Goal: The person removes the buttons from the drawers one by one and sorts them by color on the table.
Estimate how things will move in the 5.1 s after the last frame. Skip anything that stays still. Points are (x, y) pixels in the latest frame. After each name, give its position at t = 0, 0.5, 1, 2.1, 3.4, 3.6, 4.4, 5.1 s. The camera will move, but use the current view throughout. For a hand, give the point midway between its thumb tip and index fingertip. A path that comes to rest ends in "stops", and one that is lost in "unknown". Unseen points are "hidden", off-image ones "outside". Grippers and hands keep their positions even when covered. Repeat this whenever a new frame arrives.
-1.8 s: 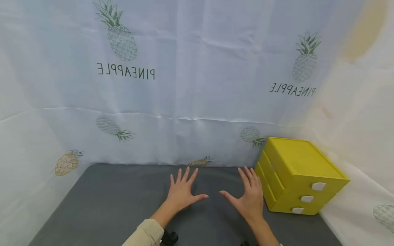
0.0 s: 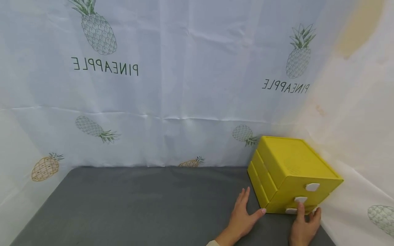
yellow three-drawer cabinet: (291, 176) (291, 176) (289, 179) (274, 174) (211, 172) (202, 171) (182, 171) (180, 170)
yellow drawer with white handle: (311, 185) (311, 185) (300, 186) (278, 182) (213, 177) (204, 177) (184, 177) (182, 178)
left hand: (257, 198) (269, 196) (266, 190) (244, 178) (184, 180) (175, 180) (156, 181) (154, 181)
right hand: (315, 208) (321, 205) (318, 208) (295, 198) (229, 189) (221, 187) (205, 187) (204, 188)

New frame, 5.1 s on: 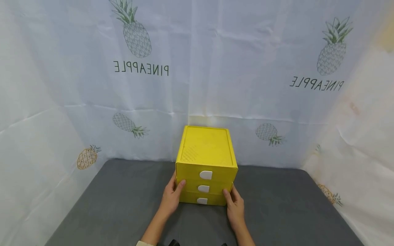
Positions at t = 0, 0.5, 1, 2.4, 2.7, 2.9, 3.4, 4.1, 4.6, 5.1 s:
yellow drawer with white handle: (206, 173) (207, 173) (206, 173) (206, 173) (206, 175) (206, 176) (206, 178) (206, 187) (206, 195) (206, 196)
right hand: (228, 185) (228, 185) (238, 182) (205, 178) (205, 181) (205, 182) (206, 188) (207, 207) (208, 223) (213, 223)

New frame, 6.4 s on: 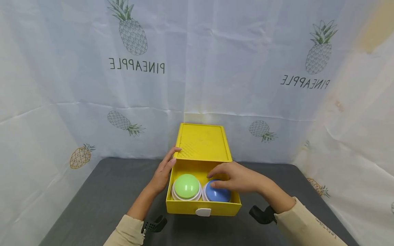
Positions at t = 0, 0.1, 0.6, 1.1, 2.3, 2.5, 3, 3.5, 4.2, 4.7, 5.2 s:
blue button with white base: (217, 192) (217, 192) (218, 192) (218, 191) (231, 174) (237, 172) (252, 172) (254, 173) (248, 185) (247, 188) (248, 189)
right hand: (209, 186) (209, 187) (212, 190) (212, 191) (239, 171) (245, 170) (262, 169) (262, 171) (255, 181) (254, 183) (255, 185)

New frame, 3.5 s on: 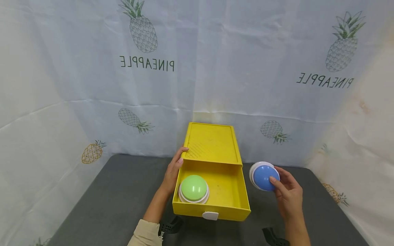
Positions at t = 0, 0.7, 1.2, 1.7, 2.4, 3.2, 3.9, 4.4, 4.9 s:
blue button with white base: (265, 176) (258, 188) (257, 191) (258, 192) (259, 192) (252, 174) stops
right hand: (273, 174) (265, 184) (265, 186) (266, 188) (262, 194) (254, 175) (255, 170) (255, 166) (231, 170)

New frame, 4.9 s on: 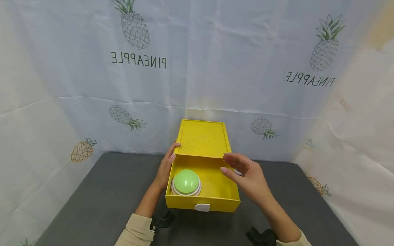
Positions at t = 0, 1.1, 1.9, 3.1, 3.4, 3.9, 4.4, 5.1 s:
green button with white base: (187, 183) (187, 183) (188, 185) (227, 169) (243, 165) (252, 169) (247, 180) (245, 183)
right hand: (222, 164) (187, 177) (184, 182) (229, 166) (249, 162) (257, 166) (253, 177) (250, 181)

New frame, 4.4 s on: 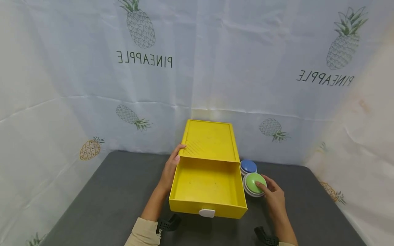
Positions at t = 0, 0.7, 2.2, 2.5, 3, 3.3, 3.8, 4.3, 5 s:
yellow drawer with white handle: (208, 189) (208, 189) (208, 189) (208, 189) (208, 189) (208, 189) (208, 189) (209, 188) (210, 178)
right hand: (261, 180) (258, 184) (257, 187) (260, 181) (256, 178) (236, 195) (216, 215) (211, 219) (213, 198)

